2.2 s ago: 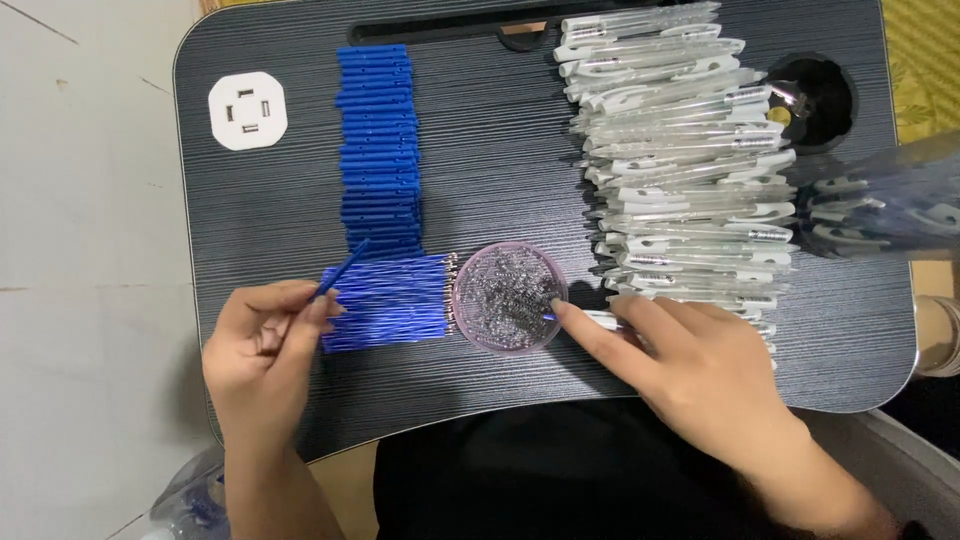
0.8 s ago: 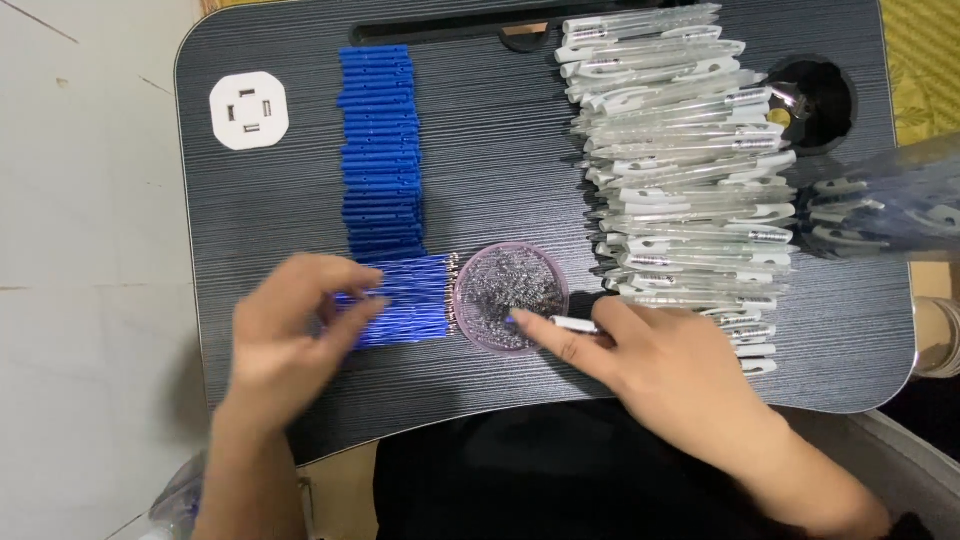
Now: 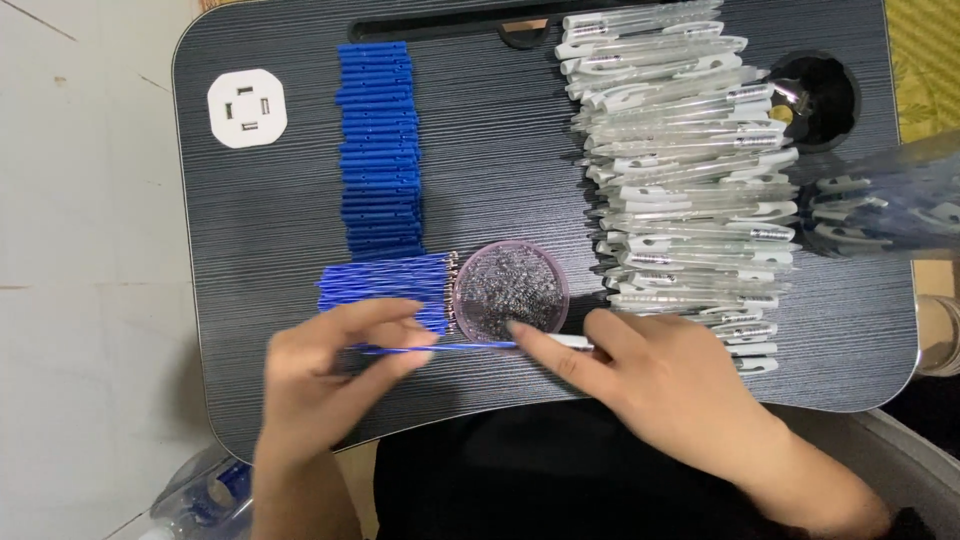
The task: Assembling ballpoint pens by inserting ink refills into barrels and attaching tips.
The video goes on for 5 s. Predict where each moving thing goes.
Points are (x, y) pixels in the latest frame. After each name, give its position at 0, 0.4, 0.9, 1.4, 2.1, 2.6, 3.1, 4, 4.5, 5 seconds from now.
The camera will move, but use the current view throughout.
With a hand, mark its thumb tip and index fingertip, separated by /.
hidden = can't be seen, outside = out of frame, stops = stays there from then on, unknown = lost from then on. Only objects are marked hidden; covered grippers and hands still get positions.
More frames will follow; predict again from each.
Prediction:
blue ink refill: (447, 347) (321, 317) (340, 307) (347, 306) hidden hidden hidden hidden hidden hidden
clear pen barrel with white clip: (642, 345) (642, 315) (643, 308) (644, 304) (812, 261) (825, 251) (729, 318) hidden hidden hidden
left hand: (426, 358)/(409, 305) (328, 327)/(295, 280) (337, 315)/(314, 278) (343, 316)/(320, 280) (299, 298)/(275, 246) (300, 296)/(280, 237) (312, 300)/(290, 235) (303, 299)/(286, 239) (295, 303)/(277, 243) (430, 423)/(412, 397)
right hand: (589, 362)/(520, 324) (611, 337)/(583, 298) (612, 325)/(590, 291) (615, 318)/(590, 286) (796, 265)/(793, 226) (876, 258)/(902, 242) (779, 332)/(808, 319) unknown

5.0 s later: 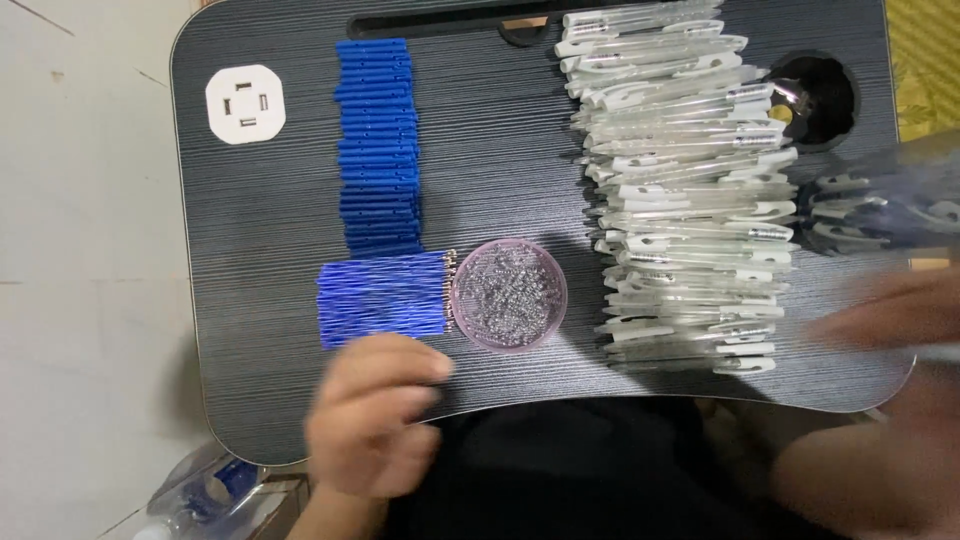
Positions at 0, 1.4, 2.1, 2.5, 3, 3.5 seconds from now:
blue ink refill: hidden hidden hidden hidden (504, 337) (405, 298)
clear pen barrel with white clip: hidden (678, 321) (678, 320) (699, 318) (696, 314) (689, 288)
left hand: (431, 419)/(414, 392) (347, 247)/(339, 231) (353, 243)/(346, 225) (450, 329)/(453, 291) (485, 351)/(484, 334) (348, 322)/(341, 311)

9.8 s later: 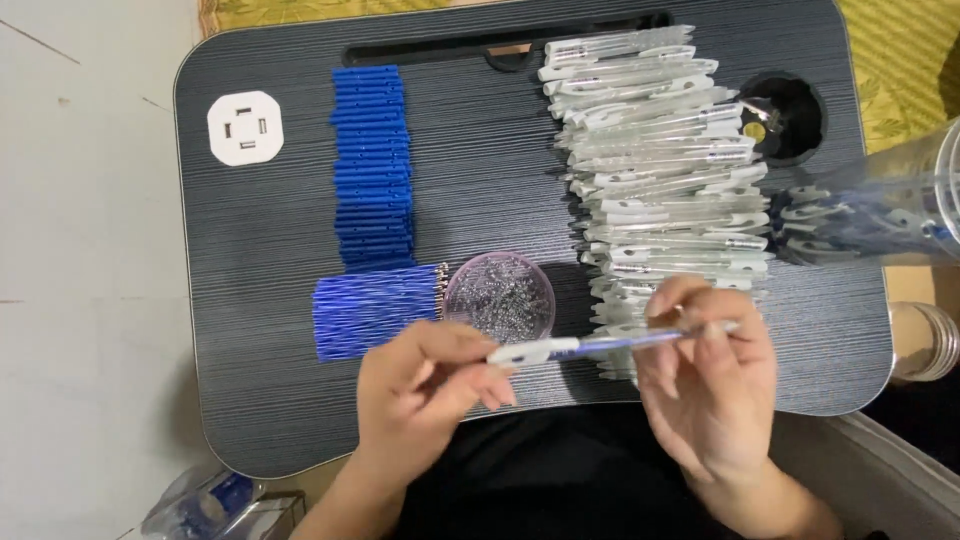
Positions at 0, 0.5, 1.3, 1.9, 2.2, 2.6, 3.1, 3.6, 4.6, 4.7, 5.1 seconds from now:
blue plastic pen plunger: (492, 357) (511, 345) (408, 316) (339, 322) (334, 322) (332, 322) (333, 323) (371, 331) (371, 191) stops
blue ink refill: (627, 341) (619, 324) (533, 298) (465, 293) (461, 291) (459, 294) (459, 294) (467, 322) (387, 352) (384, 351) (381, 348)
clear pen barrel with white clip: (615, 342) (613, 326) (698, 285) (637, 312) (739, 298) (717, 314) (678, 308) hidden hidden hidden hidden
left hand: (498, 378)/(487, 356) (517, 356)/(508, 349) (357, 331)/(352, 322) (289, 339)/(275, 335) (285, 339)/(271, 331) (281, 340)/(268, 334) (284, 339)/(270, 331) (321, 342)/(314, 331) (334, 200)/(328, 191) (335, 193)/(329, 186) (326, 198)/(318, 177)
right hand: (705, 336)/(692, 324) (660, 315)/(631, 315) (746, 280)/(722, 279) (639, 315)/(631, 303) (757, 299)/(735, 288) (739, 335)/(748, 313) (714, 325)/(733, 293) (539, 336)/(513, 309) (402, 409)/(379, 383) stops

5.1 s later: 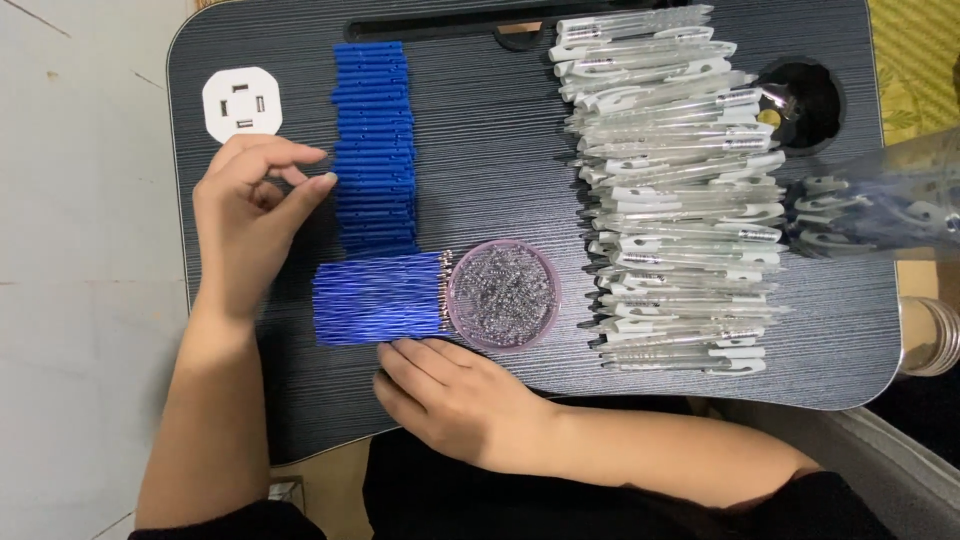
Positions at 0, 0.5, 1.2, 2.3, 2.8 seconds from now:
left hand: (330, 183)/(321, 160) (278, 241)/(294, 194) (279, 261)/(300, 212) (255, 260)/(289, 213) (255, 260)/(288, 211)
right hand: (401, 402)/(380, 373) (420, 431)/(400, 403) (436, 449)/(414, 401) (485, 381)/(457, 272) (501, 348)/(470, 240)

